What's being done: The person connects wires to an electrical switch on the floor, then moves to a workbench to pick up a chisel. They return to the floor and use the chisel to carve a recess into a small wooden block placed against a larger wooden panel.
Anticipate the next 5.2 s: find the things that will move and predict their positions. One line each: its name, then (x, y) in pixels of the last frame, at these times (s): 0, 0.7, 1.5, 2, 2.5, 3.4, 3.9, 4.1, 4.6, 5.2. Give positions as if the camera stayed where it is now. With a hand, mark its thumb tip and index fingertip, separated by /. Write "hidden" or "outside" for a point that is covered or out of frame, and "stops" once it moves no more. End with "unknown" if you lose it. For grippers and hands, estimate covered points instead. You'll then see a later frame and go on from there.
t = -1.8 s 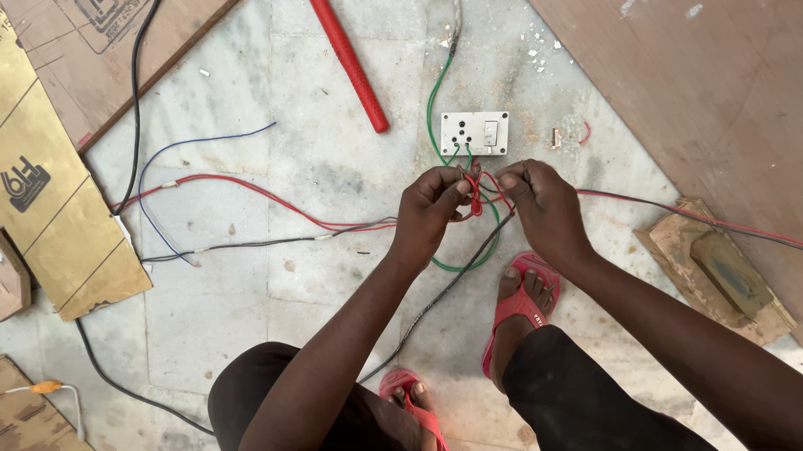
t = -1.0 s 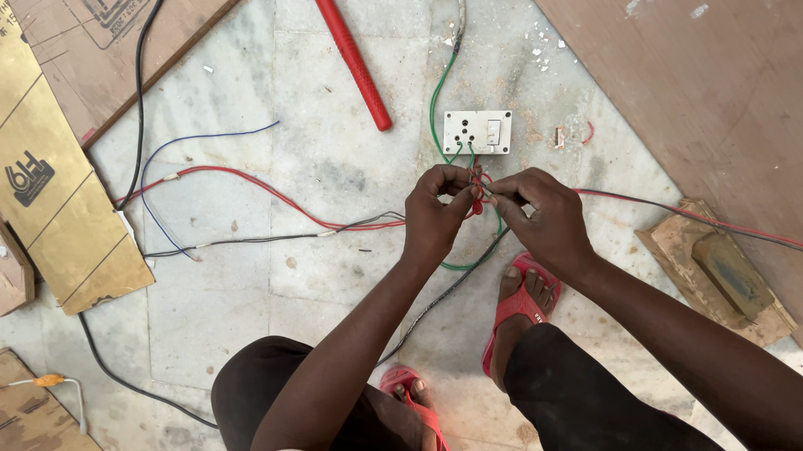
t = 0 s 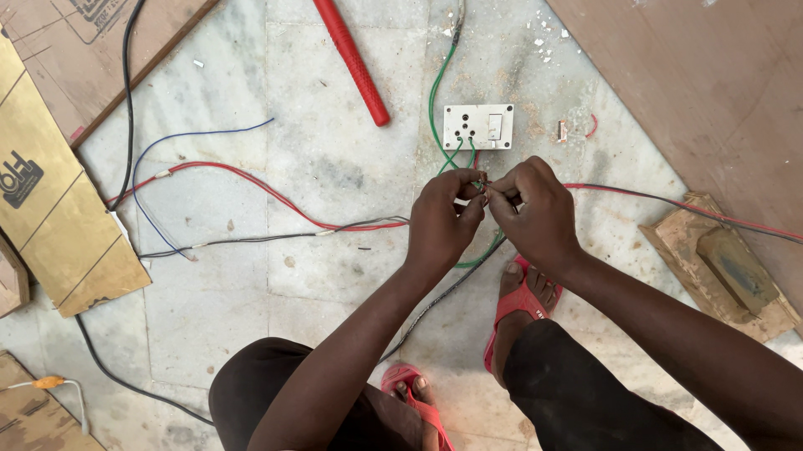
bundle of red and black wires: (482, 188) (484, 203) (482, 201) (478, 204) (471, 209) (467, 183) (469, 179) (470, 182) (470, 184) (475, 188)
left hand: (484, 198)/(479, 174) (476, 188)/(482, 177) (471, 177)/(480, 184) (472, 186)/(476, 180) (471, 187)/(476, 177) (462, 153)/(466, 137) (445, 136)/(455, 123) (460, 154)/(468, 147) (455, 154)/(459, 152) (455, 155)/(461, 138)
right hand: (493, 192)/(505, 190) (495, 197)/(503, 191) (497, 192)/(497, 193) (492, 191)/(494, 188) (490, 196)/(495, 195) (481, 163)/(484, 161) (482, 159)/(480, 156) (483, 160)/(482, 155) (483, 157)/(475, 162) (481, 170)/(474, 169)

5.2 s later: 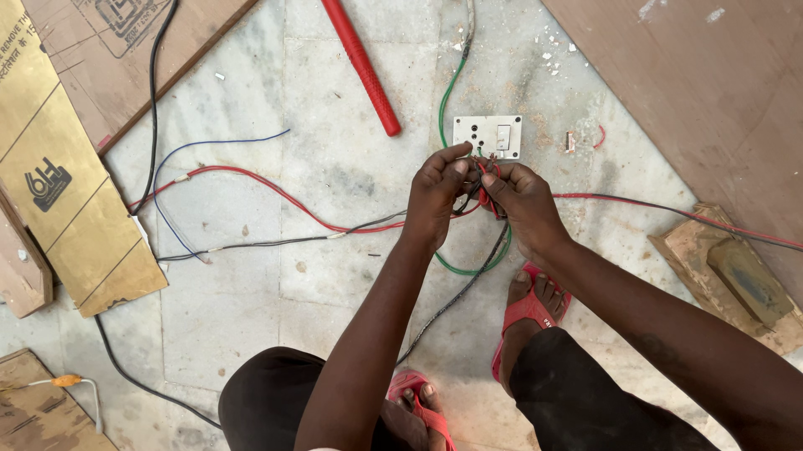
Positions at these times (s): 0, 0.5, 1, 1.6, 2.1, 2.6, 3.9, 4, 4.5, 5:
left hand: (464, 163)/(470, 147) (474, 170)/(483, 168) (484, 174)/(494, 174) (495, 184)/(492, 192) (492, 196)/(485, 195) (486, 192)/(480, 192) (458, 173)/(460, 172) (458, 173)/(461, 171) (466, 175)/(464, 168) (471, 168)/(467, 166)
right hand: (489, 177)/(482, 176) (495, 175)/(501, 158) (495, 168)/(495, 161) (506, 179)/(490, 173) (511, 184)/(509, 177) (510, 170)/(501, 174) (491, 180)/(479, 173) (493, 179)/(483, 164) (491, 169)/(486, 171) (505, 163)/(491, 169)

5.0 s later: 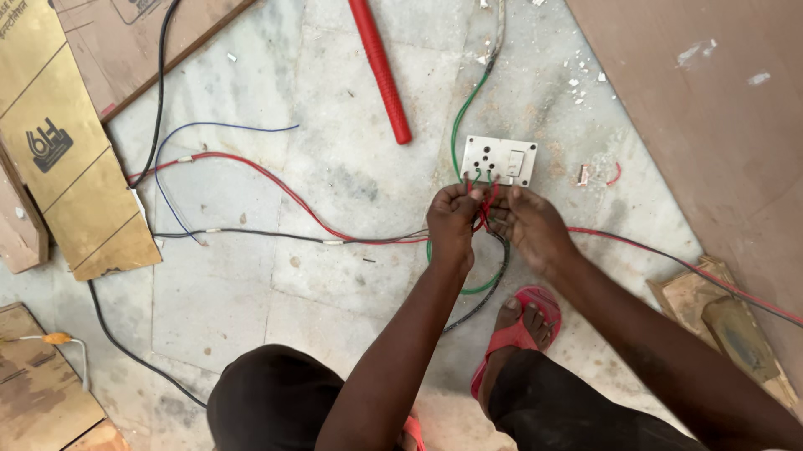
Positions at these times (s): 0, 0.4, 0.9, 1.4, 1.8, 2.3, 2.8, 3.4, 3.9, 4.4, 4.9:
bundle of red and black wires: (484, 208) (499, 207) (506, 194) (508, 209) (499, 190) (504, 198) (518, 187) (529, 181) (509, 185) (501, 190) (500, 186)
left hand: (477, 191)/(473, 187) (493, 185)/(489, 184) (494, 173)/(497, 170) (493, 192)/(480, 194) (486, 174)/(482, 178) (493, 166)/(493, 165) (459, 159)/(458, 149) (460, 169)/(457, 170) (478, 188)/(479, 185) (492, 193)/(486, 188) (480, 190)/(481, 184)
right hand: (513, 191)/(497, 193) (506, 195)/(499, 191) (521, 176)/(518, 177) (514, 181)/(508, 178) (508, 164)/(517, 167) (506, 161)/(513, 168) (518, 162)/(518, 163) (526, 163)/(525, 162) (517, 164)/(518, 167) (507, 162)/(504, 172) (490, 178)/(508, 171)

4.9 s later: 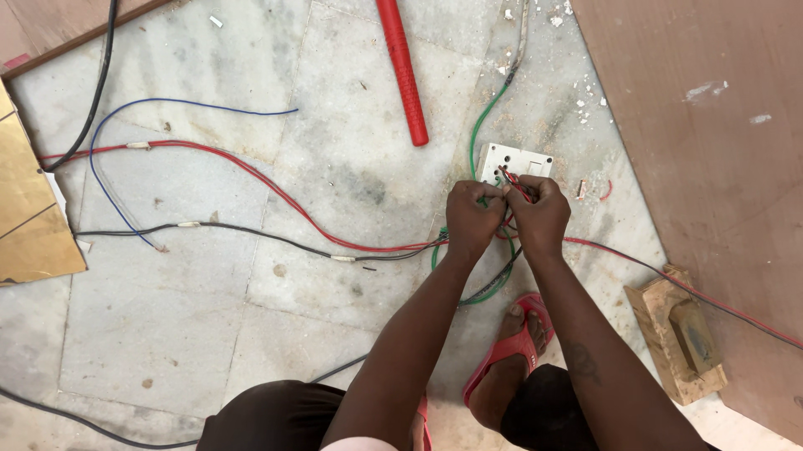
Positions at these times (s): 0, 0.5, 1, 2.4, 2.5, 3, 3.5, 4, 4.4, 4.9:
bundle of red and black wires: (517, 195) (521, 187) (521, 184) (522, 193) (521, 190) (514, 196) (508, 197) (505, 192) (492, 184) (491, 183)
left hand: (498, 198)/(498, 193) (487, 182)/(475, 171) (487, 183)/(479, 176) (517, 187)/(515, 180) (519, 186)/(513, 181) (512, 172)/(504, 179) (499, 177)/(496, 183) (498, 171)/(497, 176) (486, 158)/(490, 163) (512, 149)/(524, 141)
right hand: (507, 188)/(521, 182) (511, 183)/(528, 174) (516, 181)/(523, 179) (533, 170)/(533, 173) (530, 171)/(531, 176) (519, 179)/(520, 175) (508, 178)/(512, 184) (513, 174)/(513, 173) (519, 148)/(515, 143) (558, 149)/(564, 137)

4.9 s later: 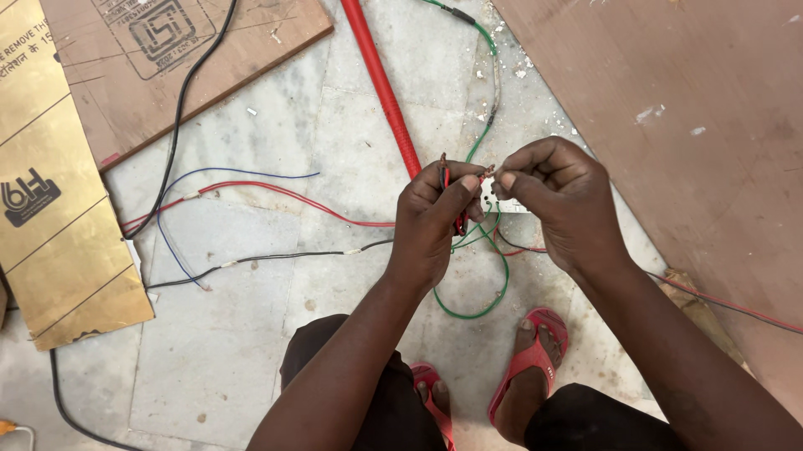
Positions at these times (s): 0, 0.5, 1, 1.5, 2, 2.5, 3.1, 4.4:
bundle of red and black wires: (460, 207) (456, 201) (460, 208) (460, 194) (458, 189) (481, 187) (497, 195) (515, 237)
left hand: (470, 180)/(481, 173) (470, 181)/(476, 171) (479, 193)/(489, 190) (489, 196)/(482, 198) (482, 185)/(483, 181) (500, 188)/(492, 187) (509, 200)/(505, 195) (507, 225)/(505, 224)
right hand: (505, 176)/(509, 166) (488, 193)/(493, 190) (500, 197)/(507, 188) (504, 187)/(503, 185) (534, 155)/(505, 168) (518, 169)/(513, 177) (514, 173)/(517, 170) (519, 214)/(522, 215)

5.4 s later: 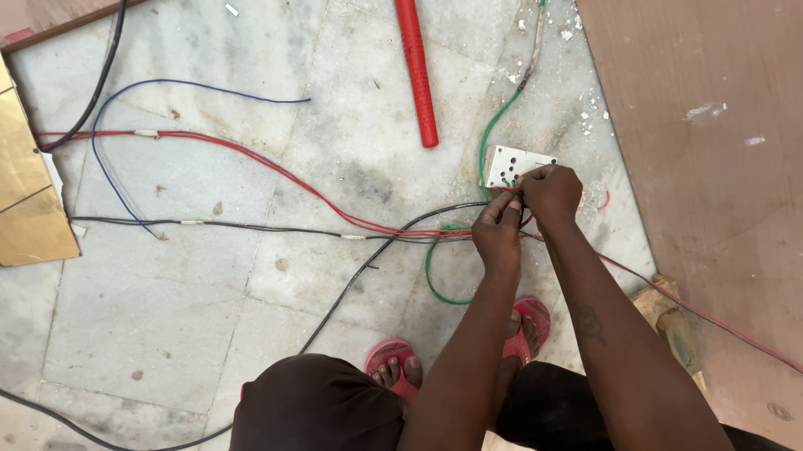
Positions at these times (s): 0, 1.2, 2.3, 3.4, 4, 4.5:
left hand: (515, 202)/(514, 192) (504, 199)/(502, 190) (505, 197)/(497, 184) (493, 184)/(489, 176) (487, 182)/(483, 175) (498, 181)/(495, 164)
right hand: (520, 180)/(524, 182) (521, 188)/(526, 182) (517, 187)/(519, 179) (515, 176)/(511, 173) (507, 178)/(506, 170) (585, 187)/(585, 182)

